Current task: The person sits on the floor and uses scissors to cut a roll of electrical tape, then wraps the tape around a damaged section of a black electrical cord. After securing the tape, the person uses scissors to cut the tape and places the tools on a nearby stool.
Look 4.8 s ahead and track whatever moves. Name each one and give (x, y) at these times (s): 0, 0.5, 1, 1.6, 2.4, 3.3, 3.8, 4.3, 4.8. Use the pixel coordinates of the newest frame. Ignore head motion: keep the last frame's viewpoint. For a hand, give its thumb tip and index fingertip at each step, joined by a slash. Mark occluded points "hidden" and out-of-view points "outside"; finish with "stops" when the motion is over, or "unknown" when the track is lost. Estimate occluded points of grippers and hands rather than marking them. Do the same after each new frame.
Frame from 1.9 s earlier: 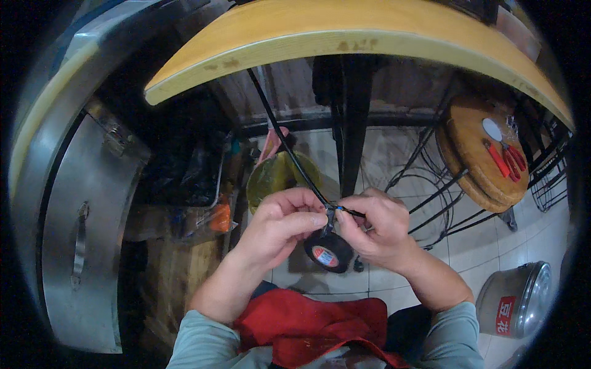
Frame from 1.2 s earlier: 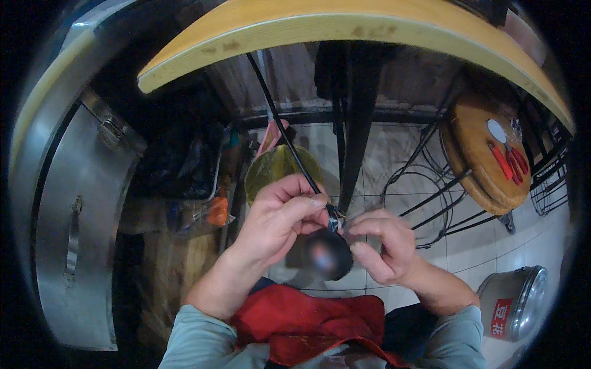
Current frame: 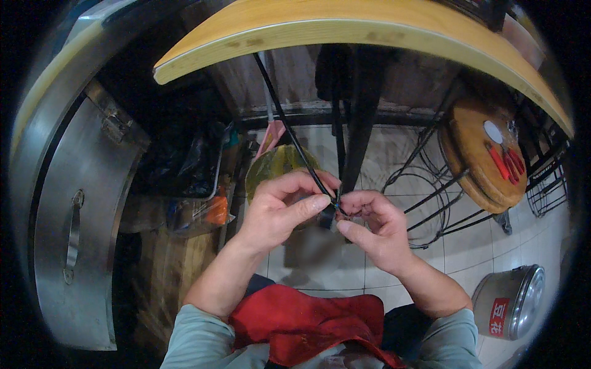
roll of black electrical tape: (329, 212) (338, 211) (352, 239) (333, 238) (355, 171) (335, 195) (337, 211) (324, 234) (339, 238)
left hand: (323, 203)/(328, 191) (341, 227)/(344, 197) (331, 204)/(336, 194) (334, 196)/(333, 204) (323, 204)/(327, 206) (324, 203)/(322, 206) (329, 239)/(337, 193) (327, 236)/(320, 195) (335, 268)/(324, 185)
right hand: (344, 222)/(344, 204) (360, 213)/(354, 210) (348, 227)/(355, 205) (334, 270)/(344, 248) (354, 142)/(354, 158) (346, 197)/(331, 205) (351, 222)/(344, 219) (349, 219)/(353, 215) (351, 223)/(354, 210)

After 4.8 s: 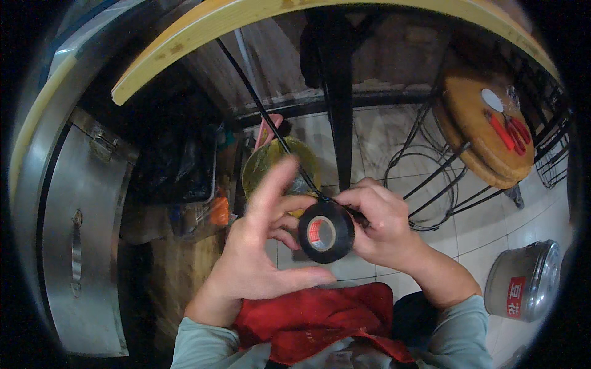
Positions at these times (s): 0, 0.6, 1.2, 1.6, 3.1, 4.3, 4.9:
roll of black electrical tape: (325, 232) (304, 234) (315, 206) (325, 197) (346, 162) (296, 200) (308, 228)
left hand: (324, 264)/(304, 176) (306, 253)/(304, 185) (266, 172)/(270, 164) (318, 223)/(337, 169) (311, 199)/(311, 193) (308, 223)/(312, 191) (304, 204)/(304, 198)
right hand: (342, 213)/(342, 200) (338, 218)/(328, 205) (342, 210)/(337, 196) (347, 205)/(340, 191) (344, 175)/(336, 192) (324, 204)/(329, 203) (319, 204)/(324, 208)

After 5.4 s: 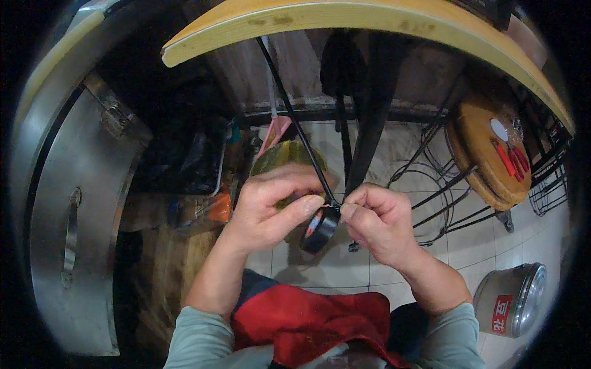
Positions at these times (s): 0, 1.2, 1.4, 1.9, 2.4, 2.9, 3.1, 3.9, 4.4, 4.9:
roll of black electrical tape: (319, 229) (323, 230) (323, 234) (333, 230) (324, 236) (349, 209) (360, 188) (357, 177) (349, 180) (332, 217)
left hand: (321, 207)/(320, 191) (320, 213)/(323, 200) (318, 210)/(322, 197) (323, 232)/(332, 194) (323, 220)/(325, 213) (320, 187)/(321, 196) (327, 196)/(324, 196) (321, 214)/(321, 213) (329, 218)/(327, 198) (325, 222)/(317, 186)
right hand: (345, 211)/(344, 218) (345, 211)/(345, 223) (348, 211)/(348, 223) (356, 209)/(354, 219) (347, 214)/(349, 212) (348, 205)/(340, 200) (354, 192)/(339, 193) (355, 188)/(346, 208) (353, 189)/(344, 208) (353, 209)/(352, 201)

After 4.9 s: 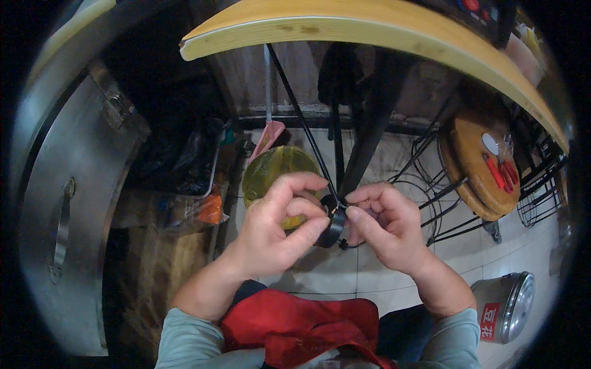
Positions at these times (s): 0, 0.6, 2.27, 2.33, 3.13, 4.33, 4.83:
roll of black electrical tape: (330, 221) (321, 230) (344, 192) (342, 191) (314, 213) (303, 227) (304, 227)
black electrical cord with plug: (339, 203) (330, 206) (333, 210) (333, 211) (335, 210) (324, 207) (326, 208)
left hand: (322, 227)/(316, 191) (323, 209)/(318, 207) (339, 200)/(326, 196) (338, 200)/(324, 195) (323, 229)/(331, 206) (325, 203)/(316, 208) (326, 205)/(316, 208)
right hand: (350, 214)/(349, 207) (346, 232)/(339, 210) (347, 209)/(339, 217) (344, 209)/(338, 217) (355, 217)/(355, 213) (336, 217)/(334, 215) (335, 216)/(335, 212)

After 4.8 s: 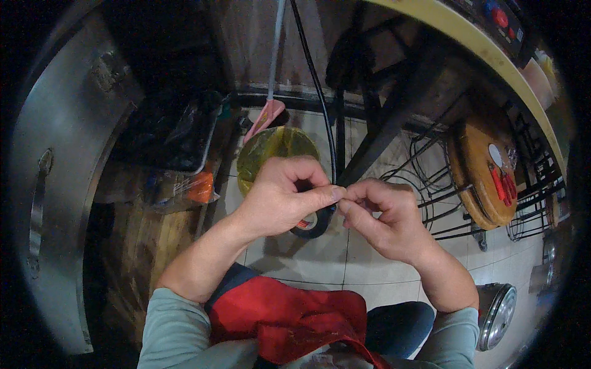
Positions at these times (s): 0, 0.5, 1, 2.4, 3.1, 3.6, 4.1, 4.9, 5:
roll of black electrical tape: (310, 217) (321, 209) (321, 220) (313, 212) (311, 208) (318, 204) (315, 211) (318, 209) (320, 210)
black electrical cord with plug: (336, 198) (349, 192) (340, 203) (337, 192) (334, 195) (339, 193) (343, 196) stops
left hand: (337, 195)/(325, 198) (339, 210)/(342, 192) (334, 204)/(337, 209) (338, 184)/(331, 186) (333, 186)/(326, 190) (339, 181)/(333, 183) (342, 186)/(335, 190) (337, 196)/(332, 193) (338, 194)/(333, 191)
right hand: (345, 208)/(345, 203) (366, 194)/(358, 193) (357, 207)/(353, 201) (350, 204)/(350, 191) (346, 203)/(347, 192) (352, 204)/(352, 194) (351, 201)/(354, 193) (363, 211)/(362, 191) (359, 215)/(360, 198)

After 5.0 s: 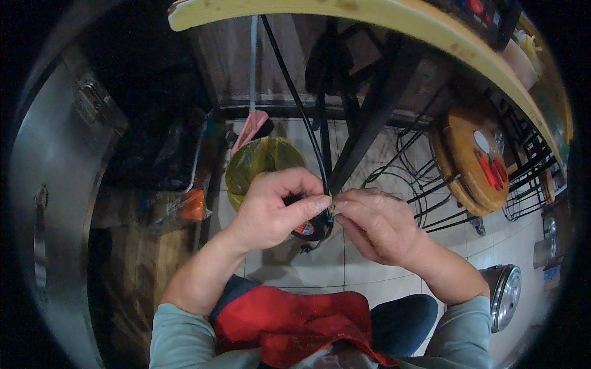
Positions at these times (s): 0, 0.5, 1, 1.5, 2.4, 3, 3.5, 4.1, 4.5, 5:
roll of black electrical tape: (308, 220) (309, 224) (315, 209) (314, 214) (316, 206) (319, 221) (317, 226) (317, 225) (327, 211) (313, 212)
black electrical cord with plug: (330, 205) (331, 204) (332, 202) (334, 200) (335, 199) (334, 208) (333, 207) (339, 204) (349, 205) (333, 199)
left hand: (325, 202)/(319, 200) (329, 202)/(323, 201) (329, 201)/(326, 191) (330, 199)/(326, 197) (332, 208)/(324, 199) (334, 217)/(327, 214) (334, 218)/(329, 210) (334, 209)/(330, 205) (338, 210)/(337, 203) (325, 204)/(323, 199)
right hand: (348, 220)/(346, 204) (350, 222)/(344, 205) (344, 199)/(345, 206) (357, 221)/(349, 203) (343, 206)/(344, 209) (361, 222)/(350, 203) (353, 213)/(349, 205) (355, 213)/(351, 202) (354, 216)/(361, 214) (352, 209)/(346, 202)

